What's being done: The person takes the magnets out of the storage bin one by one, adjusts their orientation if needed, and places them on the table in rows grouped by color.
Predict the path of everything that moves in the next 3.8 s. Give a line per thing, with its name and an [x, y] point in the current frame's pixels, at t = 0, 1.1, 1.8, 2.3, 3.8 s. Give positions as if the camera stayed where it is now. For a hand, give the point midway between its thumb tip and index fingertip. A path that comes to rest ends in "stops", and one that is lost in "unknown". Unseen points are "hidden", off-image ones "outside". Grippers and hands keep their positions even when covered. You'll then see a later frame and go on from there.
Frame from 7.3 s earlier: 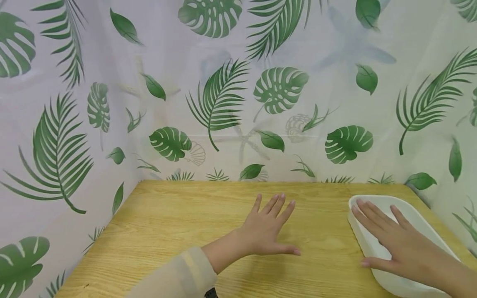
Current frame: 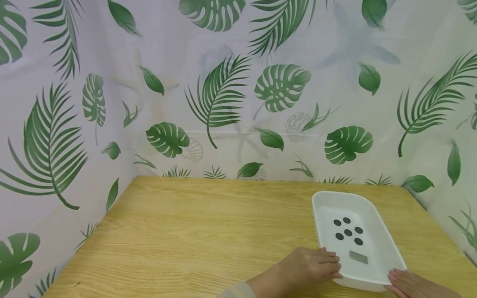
white plastic storage bin: [356, 240] [339, 237] [329, 236] [321, 238] [297, 236]
left hand: [340, 262] [325, 260] [315, 258] [309, 261] [285, 259]
right hand: [383, 287] [361, 280] [350, 276] [344, 274] [323, 271]

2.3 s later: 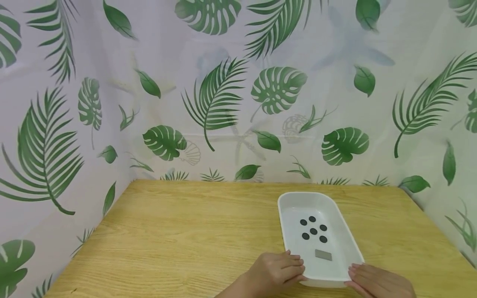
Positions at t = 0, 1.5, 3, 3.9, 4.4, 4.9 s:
white plastic storage bin: [319, 239] [295, 238] [282, 246] stops
left hand: [307, 263] [283, 261] [269, 273] [273, 270] [281, 260] [276, 236]
right hand: [342, 276] [321, 273] [314, 277] [314, 283] stops

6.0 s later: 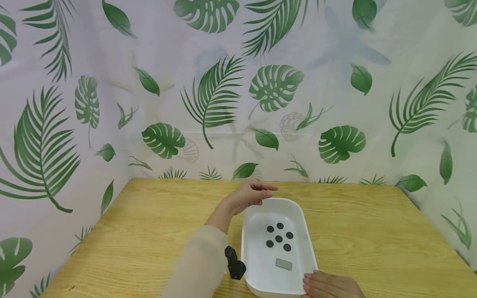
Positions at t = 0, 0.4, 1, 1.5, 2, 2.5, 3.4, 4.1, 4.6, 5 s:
round black magnet: [289, 235] [289, 235] [289, 235] [289, 235] [289, 235] [288, 232] [290, 236] [290, 237] [293, 233] [291, 224]
left hand: [279, 189] [283, 186] [291, 205] [293, 220] [291, 226] [291, 226] [292, 229] [293, 230] [295, 227] [294, 219]

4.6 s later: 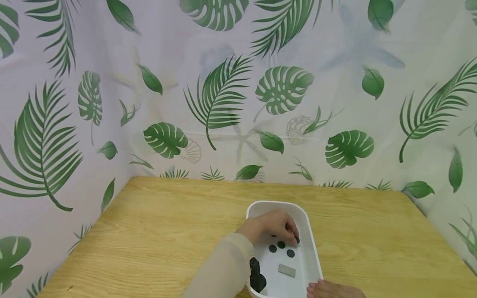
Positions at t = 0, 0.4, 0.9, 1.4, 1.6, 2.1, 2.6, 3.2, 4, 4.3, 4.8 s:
round black magnet: [297, 240] [296, 231] [297, 225] [288, 221] [279, 218] [254, 210] [232, 209] [227, 217] [226, 223] stops
left hand: [299, 232] [298, 225] [298, 220] [290, 216] [282, 213] [260, 206] [240, 205] [235, 212] stops

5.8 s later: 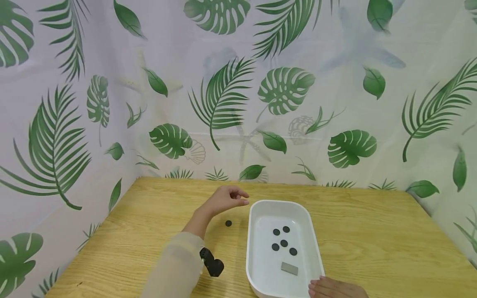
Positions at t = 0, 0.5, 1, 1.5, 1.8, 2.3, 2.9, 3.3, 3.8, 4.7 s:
round black magnet: [275, 247] [275, 247] [275, 247] [275, 247] [275, 247] [275, 247] [276, 246] [279, 247] [287, 239] [276, 222]
left hand: [255, 196] [277, 203] [283, 218] [286, 225] [291, 226] [281, 236] [280, 239] [282, 239] [289, 231] [280, 218]

